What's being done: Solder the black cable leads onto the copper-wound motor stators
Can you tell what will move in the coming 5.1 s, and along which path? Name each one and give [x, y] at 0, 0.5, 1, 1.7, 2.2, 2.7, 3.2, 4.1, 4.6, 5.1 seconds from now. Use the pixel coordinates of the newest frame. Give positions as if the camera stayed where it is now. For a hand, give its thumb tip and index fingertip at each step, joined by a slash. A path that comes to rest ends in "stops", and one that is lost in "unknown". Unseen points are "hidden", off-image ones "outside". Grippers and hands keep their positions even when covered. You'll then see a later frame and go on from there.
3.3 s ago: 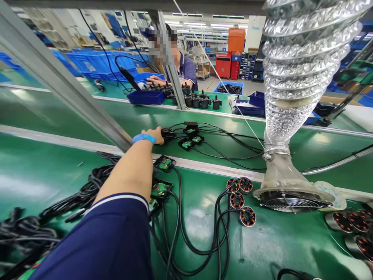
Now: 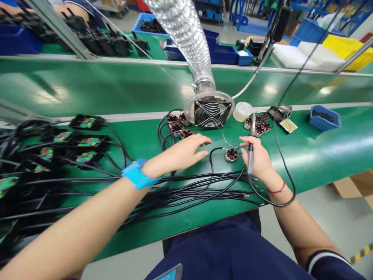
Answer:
soldering iron: [251, 149] [255, 149] [260, 146] [236, 151] [239, 150] [238, 151] [246, 152] [274, 174] [272, 175] [270, 175]
copper-wound motor stator: [231, 155] [231, 155] [231, 155] [220, 154] [222, 156] [222, 154] [231, 156] stops
black cable with colored leads: [211, 163] [211, 163] [211, 163] [212, 167] [212, 172] [210, 170] [219, 154] [223, 155] stops
left hand: [206, 153]/[211, 146] [219, 139]/[224, 140] [226, 140]/[224, 142] [220, 152]/[217, 154] [220, 151]/[223, 155] [219, 150]/[222, 154] [224, 152]/[226, 155] [227, 154]/[229, 156] stops
right hand: [244, 150]/[242, 140] [245, 146]/[247, 140] [251, 145]/[253, 137] [227, 153]/[225, 145] [227, 152]/[230, 142] [227, 152]/[230, 138] [235, 153]/[236, 141] [257, 169]/[254, 165] [255, 168]/[251, 165] [254, 169]/[252, 162]

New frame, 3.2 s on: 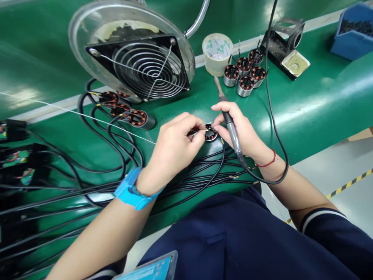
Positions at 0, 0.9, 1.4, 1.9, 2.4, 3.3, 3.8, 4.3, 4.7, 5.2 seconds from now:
soldering iron: [230, 124] [268, 158] [264, 159] [261, 159] [242, 123] [276, 122] [274, 125] [244, 124] [231, 124] [228, 123]
left hand: [198, 131]/[202, 134] [204, 132]/[206, 135] [204, 131]/[205, 134] [205, 130]/[206, 134] [205, 130]/[206, 134] [198, 134]/[199, 139] [197, 133]/[198, 139] [193, 123]/[194, 128] [200, 125]/[198, 129] [203, 126]/[199, 128]
right hand: [216, 128]/[211, 111] [242, 152]/[237, 146] [240, 151]/[233, 147] [239, 152]/[233, 143] [224, 119]/[213, 101] [252, 119]/[239, 111] [246, 123]/[234, 128] unknown

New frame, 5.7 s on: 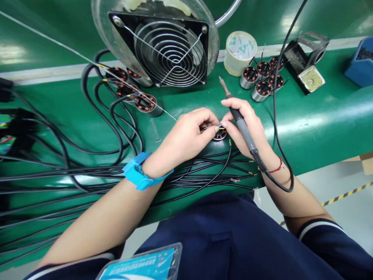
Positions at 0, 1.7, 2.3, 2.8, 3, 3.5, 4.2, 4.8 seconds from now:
soldering iron: [241, 124] hidden [275, 147] [276, 147] [275, 147] [274, 145] [245, 139] [275, 148]
left hand: [215, 128]/[215, 131] [214, 126]/[216, 127] [213, 126]/[215, 126] [212, 124]/[214, 124] [212, 124]/[214, 124] [212, 122]/[213, 124] [213, 124]/[213, 127] [216, 125]/[217, 132]

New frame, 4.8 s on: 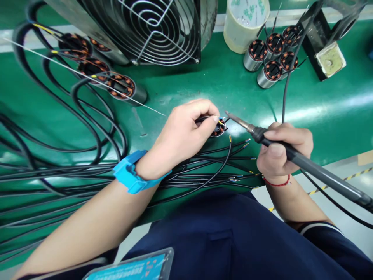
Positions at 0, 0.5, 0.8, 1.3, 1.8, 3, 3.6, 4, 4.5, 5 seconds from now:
soldering iron: [288, 152] [284, 153] [286, 151] [258, 120] [246, 116] [245, 124] [237, 121] [239, 121] [244, 119] [243, 124]
copper-wound motor stator: [219, 128] [218, 128] [218, 127] [218, 128] [217, 127] [214, 134] [216, 131] [216, 129] [219, 131] [223, 141]
black cable with colored leads: [202, 120] [203, 119] [203, 118] [203, 118] [202, 117] [195, 121] [195, 119] [194, 119] [195, 121] [195, 125]
left hand: [214, 118]/[215, 126] [212, 117]/[214, 125] [212, 116]/[213, 124] [211, 119]/[214, 124] [211, 120]/[214, 124] [213, 125]/[210, 130] [208, 122]/[205, 129] [209, 121]/[202, 126] [213, 127]/[208, 132] [218, 129]/[211, 132]
right hand: [273, 147]/[258, 134] [269, 149]/[256, 140] [268, 145]/[261, 132] [238, 121]/[232, 99] [225, 124]/[225, 97] [218, 132]/[218, 105] [218, 131]/[213, 100] [221, 127]/[220, 105] [221, 125]/[221, 100] [216, 130]/[218, 105]

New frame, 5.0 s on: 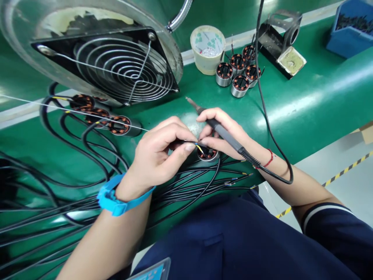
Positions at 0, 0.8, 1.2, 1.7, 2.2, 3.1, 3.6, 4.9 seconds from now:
soldering iron: [223, 132] [219, 130] [215, 133] [224, 126] [223, 127] [226, 128] [232, 122] [224, 119]
copper-wound motor stator: [207, 151] [201, 145] [200, 146] [204, 140] [206, 140] [202, 141] [206, 132] [202, 128]
black cable with colored leads: [180, 143] [180, 135] [180, 134] [178, 132] [180, 135] [177, 132] [177, 128] [175, 129]
left hand: [199, 142]/[195, 145] [200, 135]/[194, 139] [199, 135]/[195, 138] [194, 131]/[190, 135] [194, 132]/[192, 139] [192, 130]/[190, 137] [190, 128]/[190, 131] [185, 126]/[189, 129]
right hand: [200, 143]/[197, 122] [202, 139]/[195, 121] [200, 140]/[192, 126] [200, 132]/[198, 113] [202, 132]/[201, 113] [203, 135]/[205, 111] [211, 124]/[211, 103] [206, 126]/[203, 114]

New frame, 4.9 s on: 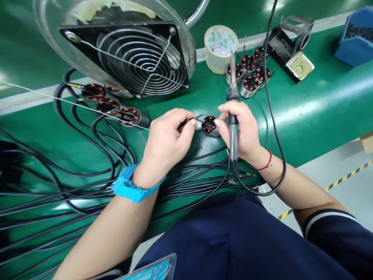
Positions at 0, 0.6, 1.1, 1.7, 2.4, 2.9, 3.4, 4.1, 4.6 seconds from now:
soldering iron: [233, 117] [226, 127] [223, 129] [226, 127] [229, 125] [261, 122] [261, 123] [258, 120] [257, 122]
copper-wound motor stator: [210, 125] [206, 128] [205, 127] [207, 129] [209, 128] [144, 131] [122, 123] [125, 122] [125, 122]
black cable with colored leads: [184, 124] [182, 126] [186, 128] [188, 129] [193, 134] [103, 128] [85, 118] [110, 144] [110, 144]
black cable with colored leads: hidden hidden hidden hidden hidden [181, 161] [181, 161] [181, 161] [175, 147]
left hand: [194, 122]/[197, 125] [195, 122]/[198, 129] [199, 126]/[199, 133] [202, 127]/[200, 134] [206, 131]/[204, 138] [130, 123]/[128, 127] [90, 113]/[101, 116] [100, 108]/[93, 79] [100, 116]/[93, 71]
right hand: [215, 123]/[213, 111] [211, 126]/[208, 114] [210, 126]/[204, 117] [209, 128]/[209, 111] [216, 127]/[214, 106] [244, 116]/[243, 102] stops

